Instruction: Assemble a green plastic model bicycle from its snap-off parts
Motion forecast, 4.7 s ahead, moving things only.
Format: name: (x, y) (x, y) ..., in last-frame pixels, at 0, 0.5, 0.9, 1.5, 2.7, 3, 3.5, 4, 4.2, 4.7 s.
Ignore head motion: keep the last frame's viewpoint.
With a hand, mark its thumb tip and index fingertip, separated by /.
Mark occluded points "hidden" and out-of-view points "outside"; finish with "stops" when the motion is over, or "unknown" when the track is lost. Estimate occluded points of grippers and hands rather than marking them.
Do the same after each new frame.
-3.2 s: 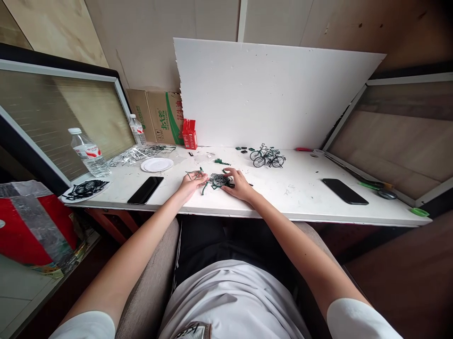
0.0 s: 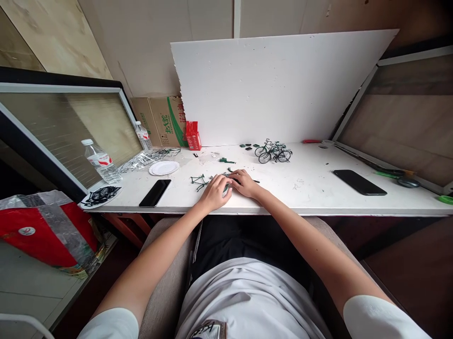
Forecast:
left hand: (229, 189)/(234, 186) (229, 191)/(236, 191) (230, 194)/(235, 195) (223, 180)/(223, 174) (216, 176)/(217, 176) (217, 177)/(218, 177) (217, 176)/(217, 176) (216, 175)/(216, 175) (217, 176)/(217, 176) (225, 180)/(224, 178)
right hand: (230, 180)/(225, 179) (235, 173)/(229, 171) (240, 167)/(239, 167) (231, 176)/(232, 174) (230, 175)/(230, 177) (230, 174)/(229, 175) (228, 172)/(228, 171) (234, 166)/(238, 167) (235, 169)/(239, 172) (235, 179)/(236, 177)

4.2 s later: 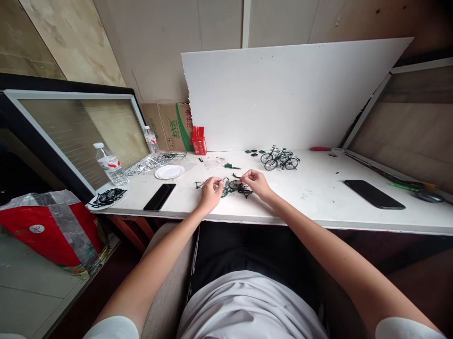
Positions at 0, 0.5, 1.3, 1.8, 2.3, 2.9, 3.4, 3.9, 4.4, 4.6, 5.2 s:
small green bicycle fork piece: (222, 181) (227, 184) (234, 189) stops
left hand: (222, 182)/(222, 182) (230, 187)/(229, 184) (232, 192)/(236, 189) (233, 193)/(235, 189) (234, 193)/(236, 191) (235, 194)/(235, 190) (234, 192)/(235, 189) (235, 193)/(235, 189) (235, 191)/(234, 190) stops
right hand: (240, 176)/(244, 179) (240, 186)/(241, 184) (238, 188)/(241, 187) (238, 188)/(241, 188) (238, 188)/(240, 188) (238, 188)/(238, 188) (237, 188)/(235, 189) stops

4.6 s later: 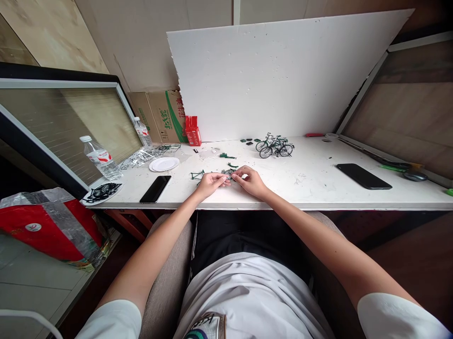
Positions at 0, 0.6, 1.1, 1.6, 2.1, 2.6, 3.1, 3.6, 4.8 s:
small green bicycle fork piece: (229, 176) (230, 176) (229, 177) (229, 177) (229, 177) (229, 178) (227, 178) (217, 177) (214, 180)
left hand: (229, 178)/(229, 177) (228, 177)/(229, 177) (228, 177)/(229, 177) (228, 177)/(229, 177) (228, 177)/(230, 177) (229, 178)/(229, 181) (228, 179)/(226, 185) (223, 175)/(219, 180) (215, 180)/(215, 180)
right hand: (232, 175)/(231, 177) (233, 175)/(230, 178) (232, 176)/(231, 179) (233, 175)/(231, 178) (233, 175)/(231, 178) (233, 175)/(232, 179) (233, 175)/(232, 179) (245, 164)/(244, 170) (227, 169)/(225, 169)

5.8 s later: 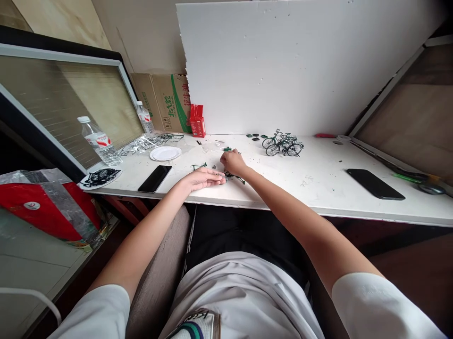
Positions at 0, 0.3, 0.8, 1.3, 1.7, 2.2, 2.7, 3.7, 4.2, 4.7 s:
model bicycle wheel: (222, 178) (226, 178) (229, 178) (230, 180) stops
left hand: (222, 179)/(224, 176) (227, 178)/(228, 175) (232, 177)/(232, 175) (234, 179)/(233, 177) (234, 181)/(232, 179) (234, 181)/(233, 179) (233, 181)/(233, 179) (235, 183)/(234, 182) stops
right hand: (223, 160)/(221, 162) (230, 166)/(230, 170) (235, 169)/(234, 173) (234, 172)/(233, 175) (233, 174)/(233, 177) (234, 175)/(233, 177) (235, 175)/(234, 177) (235, 177)/(234, 179) stops

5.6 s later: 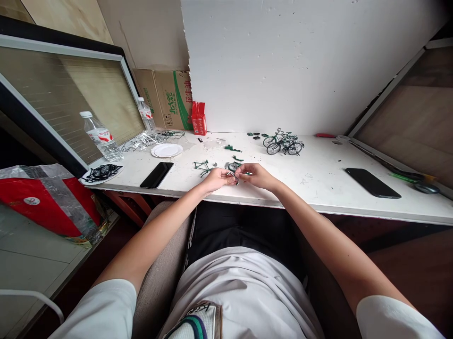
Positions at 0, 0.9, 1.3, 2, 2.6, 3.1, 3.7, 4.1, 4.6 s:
small black screwdriver: hidden hidden hidden (253, 160) (240, 161) stops
right hand: (235, 175)/(236, 177) (237, 171)/(235, 174) (252, 158)/(249, 162) (257, 160)/(257, 162) (245, 157)/(241, 151) stops

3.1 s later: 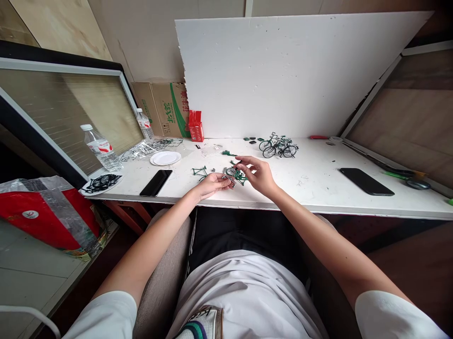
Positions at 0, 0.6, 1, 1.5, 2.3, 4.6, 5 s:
small black screwdriver: (236, 165) (235, 166) (235, 167) (236, 166) hidden (247, 181) (247, 181)
right hand: (238, 165)/(234, 158) (238, 166)/(233, 160) (239, 165)/(234, 160) (240, 163)/(236, 159) (256, 172)/(257, 171) (190, 256)/(187, 248) (188, 265)/(187, 256)

